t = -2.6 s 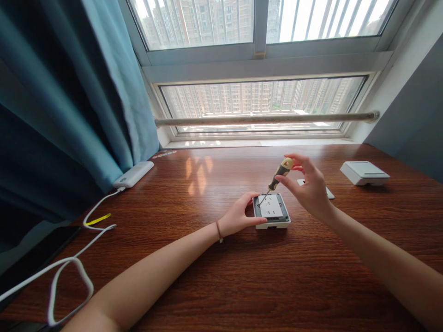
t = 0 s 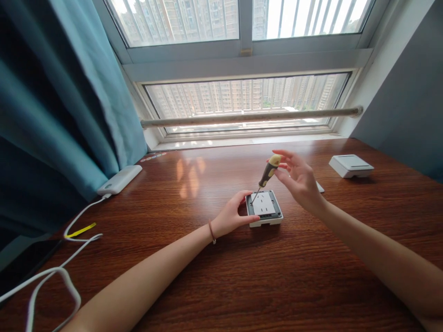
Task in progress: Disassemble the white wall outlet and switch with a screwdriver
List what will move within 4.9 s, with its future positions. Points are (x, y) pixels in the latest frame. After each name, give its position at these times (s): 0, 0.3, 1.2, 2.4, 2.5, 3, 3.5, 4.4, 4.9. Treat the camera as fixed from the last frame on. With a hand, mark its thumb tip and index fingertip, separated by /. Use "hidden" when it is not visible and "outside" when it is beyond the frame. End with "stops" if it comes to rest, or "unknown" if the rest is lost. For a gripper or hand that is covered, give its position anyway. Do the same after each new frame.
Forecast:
small metal screw: hidden hidden hidden hidden hidden hidden hidden (251, 202) (202, 187)
left hand: (260, 220)/(256, 194) (260, 220)/(257, 194) (259, 220)/(254, 193) (252, 204)/(252, 206) (252, 204)/(252, 207) (251, 204)/(253, 207) (252, 203)/(253, 207) (249, 200)/(252, 203) (205, 181)/(203, 184)

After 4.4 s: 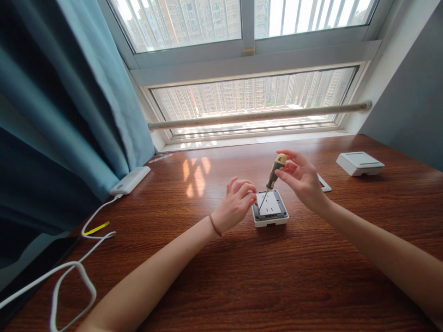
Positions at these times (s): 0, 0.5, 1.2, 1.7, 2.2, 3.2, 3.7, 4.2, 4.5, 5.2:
yellow and black screwdriver: (273, 178) (273, 179) (273, 179) (273, 178) (273, 178) (273, 178) (290, 164) (286, 168) (285, 170) (285, 173)
small metal screw: (257, 201) (208, 186) (201, 188) hidden hidden hidden (192, 184) stops
left hand: (255, 199)/(257, 202) (210, 181)/(208, 183) (203, 186)/(202, 189) (205, 188)/(200, 191) (191, 185)/(188, 188) (189, 179)/(186, 184) (237, 194)/(236, 180) (274, 219)/(279, 196) (273, 218)/(279, 196) unknown
right hand: (277, 172)/(278, 154) (277, 173)/(277, 154) (276, 172)/(278, 153) (276, 172)/(277, 153) (276, 173)/(277, 154) (278, 171)/(280, 151) (293, 155)/(294, 136) (287, 160)/(286, 142) (285, 162)/(284, 144) (290, 170)/(282, 151)

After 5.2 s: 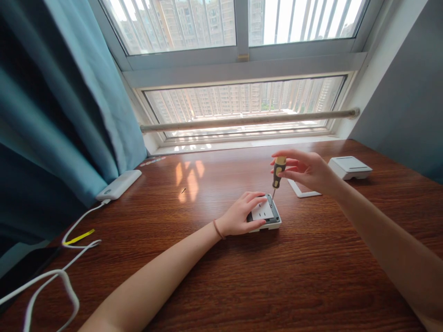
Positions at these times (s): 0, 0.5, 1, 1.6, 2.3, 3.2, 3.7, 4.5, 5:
right hand: (282, 176)/(274, 157) (284, 177)/(274, 165) (281, 172)/(276, 164) (281, 171)/(277, 163) (281, 173)/(275, 162) (280, 166)/(277, 158) (283, 163)/(276, 154) (277, 169)/(277, 157) (281, 167)/(279, 158)

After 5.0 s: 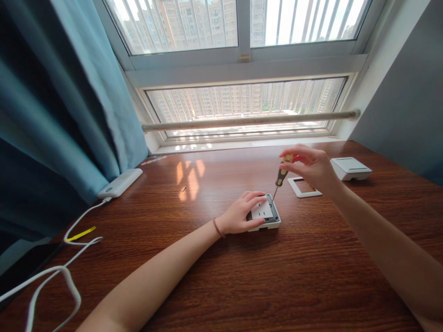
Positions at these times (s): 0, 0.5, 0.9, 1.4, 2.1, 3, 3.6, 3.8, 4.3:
right hand: (281, 167)/(280, 158) (283, 167)/(277, 158) (293, 168)/(282, 162) (284, 165)/(284, 153) (283, 163)/(281, 156) (287, 159)/(282, 153) stops

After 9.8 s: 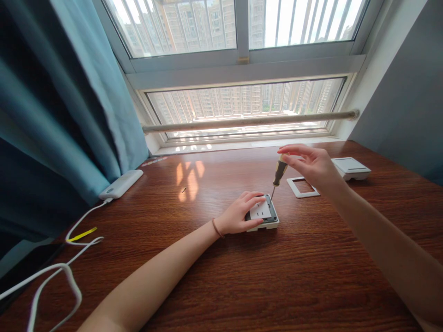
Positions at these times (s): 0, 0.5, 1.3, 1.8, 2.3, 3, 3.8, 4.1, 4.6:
yellow and black screwdriver: (278, 175) (274, 179) (267, 177) (268, 175) (269, 178) (270, 179) (270, 178) (270, 180) (267, 173)
left hand: (263, 223)/(270, 200) (264, 195)/(266, 169) (286, 170)/(278, 170) (274, 174)/(278, 161) (285, 183)/(274, 175) (277, 184)/(279, 170) (276, 183)/(276, 173) (281, 186)/(273, 179) (284, 176)/(270, 172)
right hand: (283, 158)/(278, 152) (279, 163)/(273, 156) (271, 230)/(266, 192) (271, 229)/(266, 192) (271, 230)/(265, 193) (270, 230)/(264, 194) (271, 230)/(264, 195) (270, 229)/(264, 194) (273, 223)/(269, 189)

